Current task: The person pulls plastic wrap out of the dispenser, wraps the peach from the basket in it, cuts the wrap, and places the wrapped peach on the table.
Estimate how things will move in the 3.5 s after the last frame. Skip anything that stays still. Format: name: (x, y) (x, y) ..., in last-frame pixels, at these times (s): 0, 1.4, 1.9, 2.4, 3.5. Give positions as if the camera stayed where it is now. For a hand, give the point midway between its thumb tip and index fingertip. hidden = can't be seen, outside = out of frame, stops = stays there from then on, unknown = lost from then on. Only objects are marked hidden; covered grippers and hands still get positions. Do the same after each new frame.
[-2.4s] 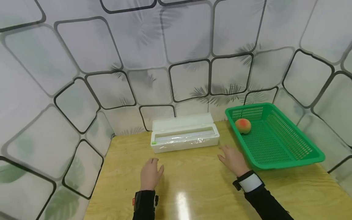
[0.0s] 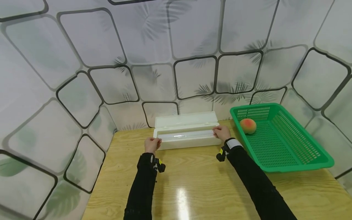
clear plastic wrap sheet: (187, 136) (186, 130) (187, 127) (186, 124) (185, 119)
left hand: (159, 137) (158, 125) (156, 120) (153, 116) (149, 106)
right hand: (214, 129) (214, 119) (214, 114) (215, 109) (218, 98)

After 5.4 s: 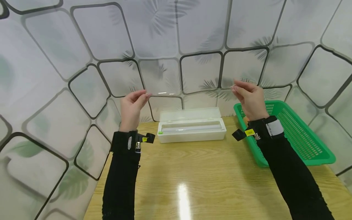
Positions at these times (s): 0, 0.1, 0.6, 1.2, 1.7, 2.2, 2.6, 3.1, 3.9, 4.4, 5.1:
clear plastic wrap sheet: (191, 108) (191, 109) (192, 118) (194, 134) (197, 152) (196, 163) (195, 171) (195, 173) (194, 171) (195, 173) (199, 175)
left hand: (147, 93) (147, 97) (146, 113) (152, 145) (162, 176) (164, 189) (163, 202) (164, 209) (162, 210) (165, 206) (168, 184)

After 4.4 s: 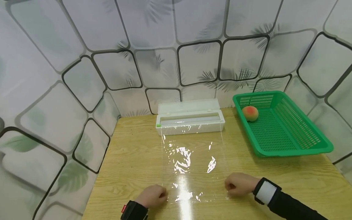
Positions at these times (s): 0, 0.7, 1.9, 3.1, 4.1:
left hand: (164, 197) (167, 176) (171, 173) (169, 173) (168, 175)
right hand: (229, 191) (224, 161) (250, 120) (254, 115) (251, 112)

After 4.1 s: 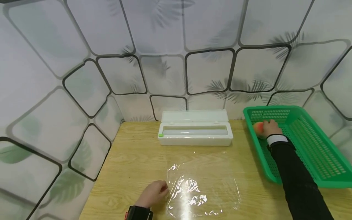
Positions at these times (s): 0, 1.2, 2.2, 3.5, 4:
peach: (261, 130) (267, 130) (245, 140) (202, 185) (201, 187)
left hand: (168, 191) (169, 192) (170, 196) (171, 202) (174, 212)
right hand: (264, 126) (269, 129) (246, 141) (203, 184) (200, 185)

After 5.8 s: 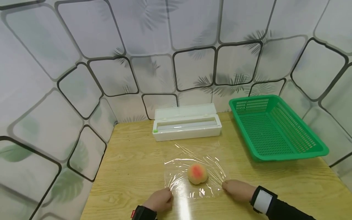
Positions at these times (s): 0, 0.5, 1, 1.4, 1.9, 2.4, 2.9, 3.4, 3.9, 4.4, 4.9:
clear plastic wrap sheet: (195, 169) (195, 168) (194, 164) (194, 162) (194, 162) (194, 162) (194, 160) (194, 160) (193, 158) (192, 156) (192, 155)
peach: (197, 174) (197, 174) (197, 174) (197, 174) (197, 174) (198, 173) (199, 172) (197, 171) (195, 168) (196, 163) (197, 162)
left hand: (169, 202) (168, 201) (167, 193) (167, 180) (181, 174) (195, 173) (195, 170) (195, 170) (193, 168) (190, 167) (194, 165)
right hand: (227, 192) (228, 192) (229, 182) (226, 175) (226, 174) (226, 174) (214, 172) (199, 172) (196, 168) (196, 162) (195, 157)

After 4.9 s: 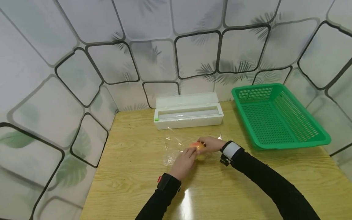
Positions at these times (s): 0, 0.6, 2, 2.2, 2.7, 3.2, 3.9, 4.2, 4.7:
clear plastic wrap sheet: (193, 144) (194, 144) (195, 136) (195, 135) (192, 136) (191, 132) (193, 130) stops
peach: (198, 151) (198, 150) (194, 143) (192, 141) (193, 137) (192, 132) stops
left hand: (196, 155) (196, 152) (194, 143) (193, 141) (193, 139) (191, 133) stops
right hand: (197, 147) (217, 151) (195, 144) (194, 141) (192, 138) (192, 135) (195, 131) stops

